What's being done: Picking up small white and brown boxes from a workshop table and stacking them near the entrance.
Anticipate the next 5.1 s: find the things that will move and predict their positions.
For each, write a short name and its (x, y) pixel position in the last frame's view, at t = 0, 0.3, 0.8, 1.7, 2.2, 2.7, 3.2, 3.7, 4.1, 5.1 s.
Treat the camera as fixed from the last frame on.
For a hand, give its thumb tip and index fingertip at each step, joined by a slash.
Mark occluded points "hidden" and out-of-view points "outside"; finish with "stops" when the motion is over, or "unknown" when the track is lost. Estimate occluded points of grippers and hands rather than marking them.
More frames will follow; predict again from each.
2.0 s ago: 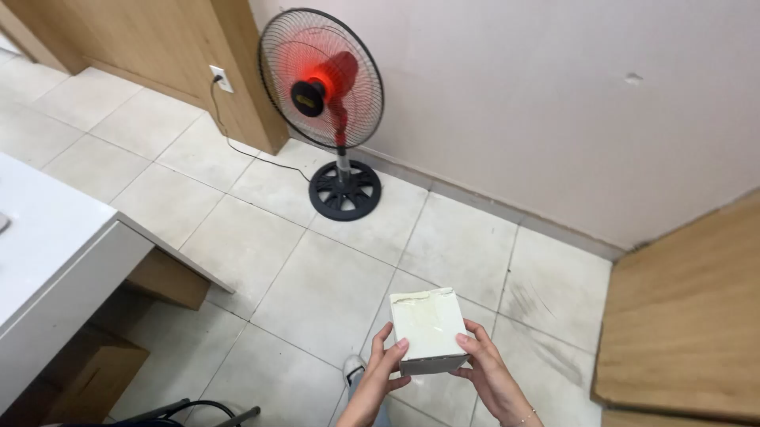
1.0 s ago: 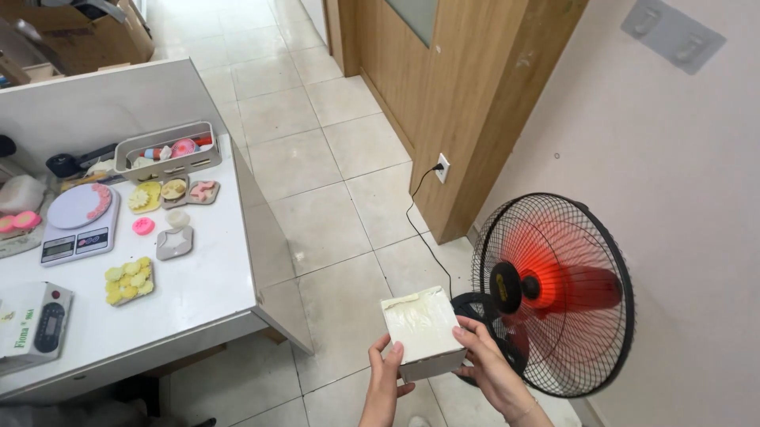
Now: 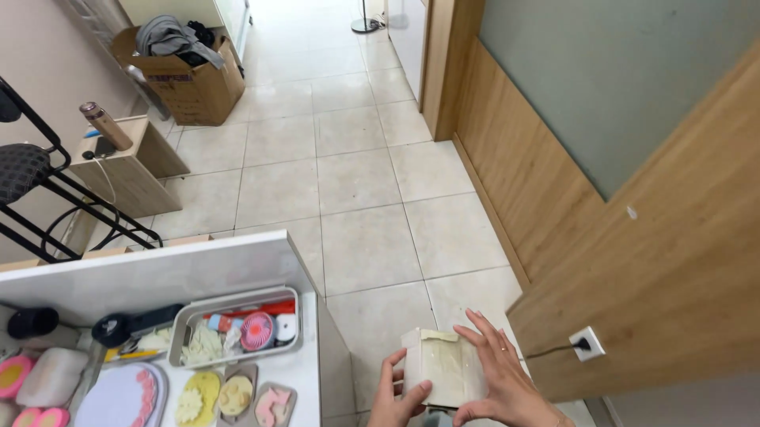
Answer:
small white box: (442, 369) (424, 257) (379, 132) (342, 33) (337, 22) outside outside outside outside outside
left hand: (426, 384)/(403, 352) (417, 273)/(400, 263) (385, 142)/(366, 142) (345, 40)/(333, 50) (342, 43)/(331, 51) outside outside outside outside outside
right hand: (452, 423)/(456, 326) (427, 279)/(418, 219) (382, 141)/(373, 105) (345, 35)/(339, 13) (335, 2)/outside outside outside outside outside outside

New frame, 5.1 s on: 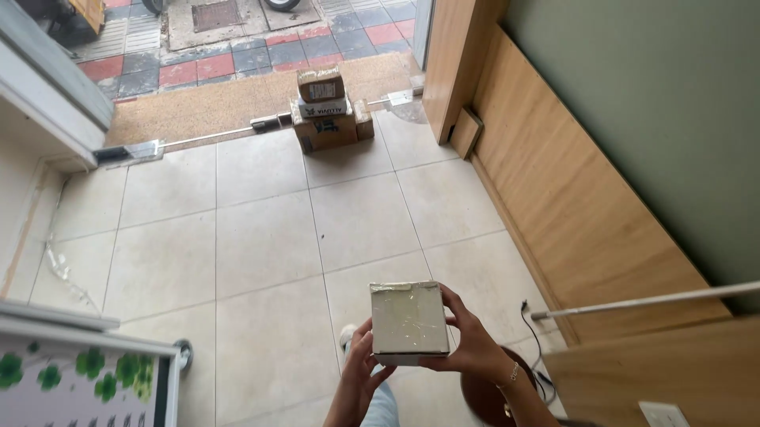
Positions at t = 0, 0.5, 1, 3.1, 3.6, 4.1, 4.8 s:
small white box: (408, 321) (370, 138) (380, 62) (356, 105) (356, 92) (356, 92) hidden
left hand: (368, 332)/(375, 319) (343, 143)/(349, 151) (365, 68)/(360, 78) unknown
right hand: (421, 364)/(432, 283) (371, 165)/(393, 115) (386, 75)/(397, 38) (364, 111)/(360, 101) (365, 94)/(365, 85) (349, 51)/(348, 52) (293, 66)/(291, 72)

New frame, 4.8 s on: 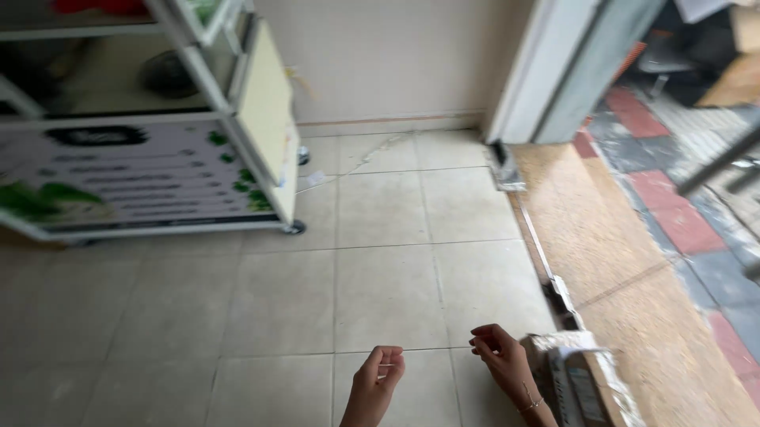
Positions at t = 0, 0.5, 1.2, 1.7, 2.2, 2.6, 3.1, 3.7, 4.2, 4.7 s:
left hand: (401, 362)/(399, 355) (183, 383)/(187, 377) outside outside outside outside outside outside outside outside
right hand: (477, 341)/(474, 336) (252, 295)/(252, 293) (0, 278)/(3, 278) outside outside outside outside outside outside outside

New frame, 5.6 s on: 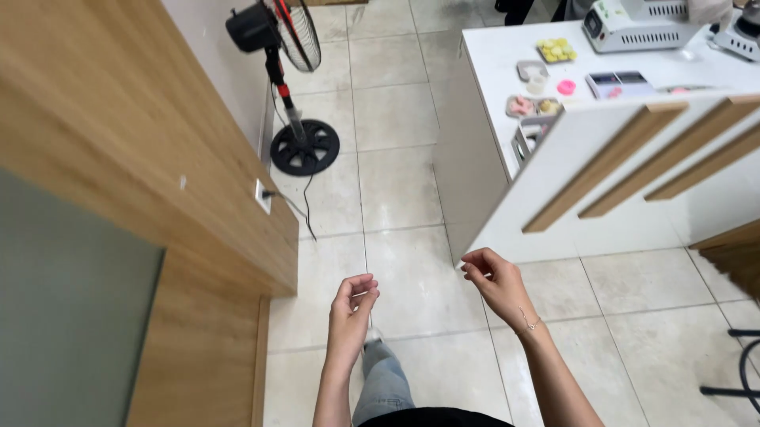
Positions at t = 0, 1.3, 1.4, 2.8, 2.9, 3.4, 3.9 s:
left hand: (374, 291)/(372, 278) outside outside outside outside outside outside
right hand: (466, 266)/(463, 264) outside outside outside outside outside outside

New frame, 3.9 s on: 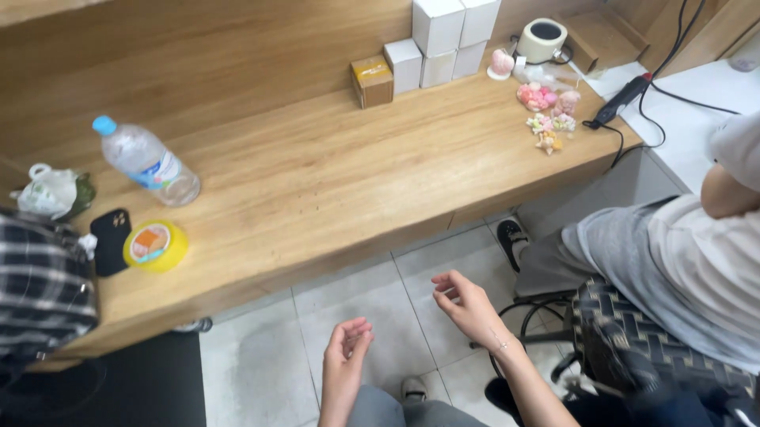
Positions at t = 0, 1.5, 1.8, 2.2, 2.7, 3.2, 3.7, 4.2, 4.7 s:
small brown box with yellow tape: (372, 82) (368, 84) (370, 87) (349, 84) (342, 96) (343, 90) (356, 85) (329, 123) (256, 238)
left hand: (366, 334)/(364, 323) (331, 220)/(325, 216) (333, 207)/(328, 203) (337, 102)/(305, 101) (315, 95)/(319, 104) (324, 90)/(317, 91) (328, 92)/(325, 94) (298, 156)/(287, 159) (301, 244)/(223, 270)
right hand: (435, 294)/(434, 283) (353, 102)/(389, 79) (362, 108)/(390, 82) (365, 131)/(380, 77) (362, 141)/(370, 81) (363, 138)/(374, 80) (378, 133)/(385, 73) (366, 148)/(348, 96) (309, 241)/(256, 190)

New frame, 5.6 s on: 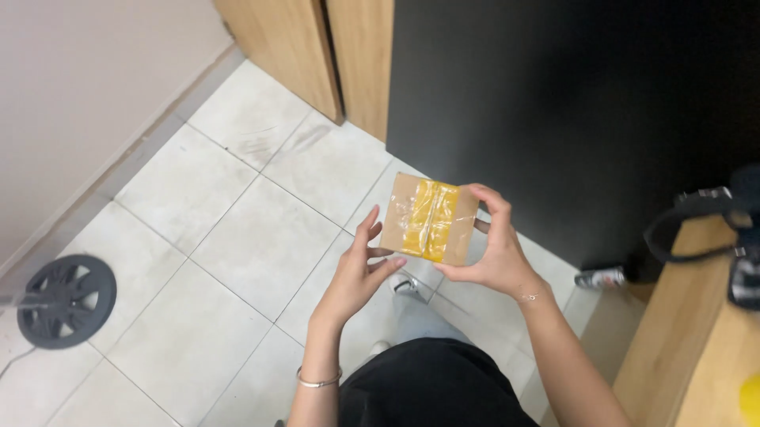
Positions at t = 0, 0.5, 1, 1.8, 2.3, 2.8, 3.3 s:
small brown box with yellow tape: (429, 219) (308, 181) (145, 256) outside outside outside outside
left hand: (408, 265)/(376, 208) (283, 195)/(257, 200) (117, 273)/(124, 271) outside outside outside outside
right hand: (439, 268)/(475, 191) (342, 206)/(308, 130) (188, 262)/(108, 213) outside outside outside outside

